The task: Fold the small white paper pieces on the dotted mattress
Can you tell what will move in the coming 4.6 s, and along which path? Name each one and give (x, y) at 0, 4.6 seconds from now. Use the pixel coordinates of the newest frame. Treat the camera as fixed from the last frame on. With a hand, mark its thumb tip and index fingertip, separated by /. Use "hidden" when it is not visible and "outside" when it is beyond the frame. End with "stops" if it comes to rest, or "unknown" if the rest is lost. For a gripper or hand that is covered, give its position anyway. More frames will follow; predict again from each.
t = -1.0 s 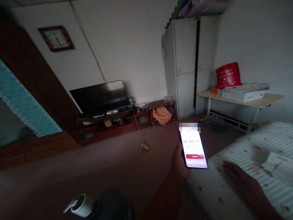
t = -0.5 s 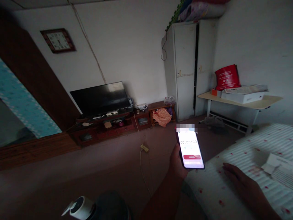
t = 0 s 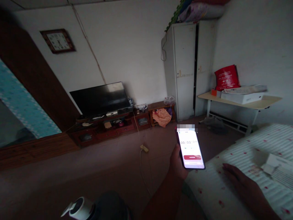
small white printed paper: (281, 170) (289, 171)
left hand: (179, 144)/(190, 142) (257, 170)/(250, 153)
right hand: (227, 172)/(224, 168) outside

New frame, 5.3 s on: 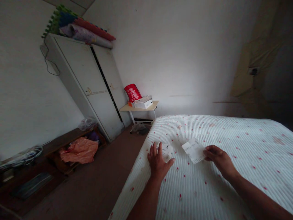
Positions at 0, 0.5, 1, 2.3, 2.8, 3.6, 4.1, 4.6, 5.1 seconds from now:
small white printed paper: (194, 151) (212, 176) (216, 173) (221, 178) (222, 178) (223, 183) (222, 181) stops
left hand: (171, 160)/(161, 144) (171, 162)/(175, 148) (172, 158)/(175, 146) (214, 189)/(223, 187) (215, 188)/(220, 191) (217, 191)/(218, 192) (209, 181)/(216, 176) (207, 182)/(215, 181) (217, 187)/(220, 188)
right hand: (204, 150)/(206, 153) (227, 182)/(219, 173) (232, 180)/(226, 177) (236, 194)/(225, 183) (238, 195)/(226, 182) (237, 195)/(231, 195) (234, 182)/(238, 191) (233, 181)/(236, 187) (234, 181)/(235, 186)

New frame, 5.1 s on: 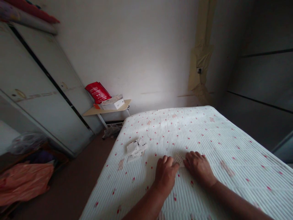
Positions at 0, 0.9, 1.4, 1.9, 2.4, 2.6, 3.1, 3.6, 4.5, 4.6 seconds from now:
left hand: (176, 168)/(178, 168) (177, 171)/(180, 172) (168, 173)/(172, 172) (165, 168)/(166, 159) (168, 167)/(171, 165) (168, 167)/(171, 168) (173, 169)/(174, 169) (173, 165)/(174, 167) (169, 159)/(174, 152) (169, 159)/(174, 154)
right hand: (187, 158)/(188, 162) (193, 163)/(186, 153) (199, 165)/(187, 152) (189, 162)/(185, 154) (189, 162)/(186, 164) (186, 158)/(182, 160) (183, 162)/(183, 166) (186, 158)/(180, 158) (183, 153)/(184, 157) (182, 153)/(184, 156)

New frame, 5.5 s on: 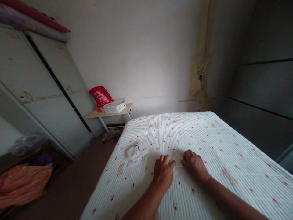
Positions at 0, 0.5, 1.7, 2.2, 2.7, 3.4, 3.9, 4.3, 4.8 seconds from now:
small white printed paper: (178, 159) (177, 160) (179, 162) (180, 162) (179, 159) (177, 161) (174, 161) (175, 162) (172, 164)
left hand: (172, 167)/(176, 163) (177, 175)/(179, 169) (170, 172)/(173, 170) (165, 170)/(167, 171) (181, 181)/(180, 169) (169, 169)/(171, 160) (168, 167)/(171, 169) (174, 174)/(175, 175) (164, 168)/(169, 168)
right hand: (184, 159)/(185, 161) (183, 160)/(185, 162) (195, 165)/(189, 161) (194, 163)/(189, 162) (184, 164)/(185, 159) (189, 166)/(184, 160) (183, 172)/(180, 170) (183, 171)/(178, 167) (182, 171)/(179, 171)

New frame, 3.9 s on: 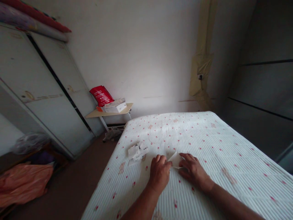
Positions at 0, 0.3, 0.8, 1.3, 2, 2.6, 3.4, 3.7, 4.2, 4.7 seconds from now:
small white printed paper: (175, 160) (176, 161) (173, 163) (172, 163) (175, 163) (169, 151) (173, 160) (172, 158) stops
left hand: (168, 166)/(171, 168) (174, 173)/(175, 174) (164, 167)/(170, 167) (167, 173)/(171, 165) (166, 173)/(171, 176) (162, 155)/(163, 148) (166, 165)/(170, 166) (166, 158)/(165, 161) (164, 155)/(164, 156) (164, 154)/(163, 152)
right hand: (184, 171)/(181, 169) (183, 170)/(179, 166) (183, 170)/(179, 170) (182, 170)/(178, 170) (182, 162)/(179, 152) (177, 152)/(176, 153) (182, 164)/(178, 164) (180, 158)/(179, 159) (178, 157)/(178, 157) (179, 155)/(179, 158)

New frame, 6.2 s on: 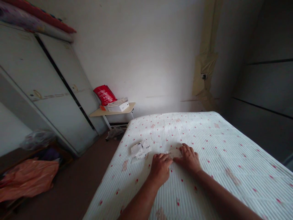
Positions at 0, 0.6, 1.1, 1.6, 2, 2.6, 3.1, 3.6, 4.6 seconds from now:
small white printed paper: (175, 153) (177, 153) (175, 153) (173, 155) (171, 155) (170, 159) (169, 159) (170, 156) (170, 154)
left hand: (169, 166)/(174, 163) (168, 166)/(173, 163) (167, 166)/(172, 163) (165, 162)/(169, 150) (168, 161)/(173, 157) (159, 162)/(167, 161) (163, 169)/(169, 164) (164, 156)/(163, 159) (163, 155)/(163, 152)
right hand: (177, 157)/(180, 150) (186, 157)/(183, 148) (182, 155)/(179, 147) (181, 158)/(177, 152) (178, 161)/(178, 162) (180, 164)/(172, 158) (176, 166)/(173, 167) (177, 154)/(176, 156) (177, 154)/(178, 152)

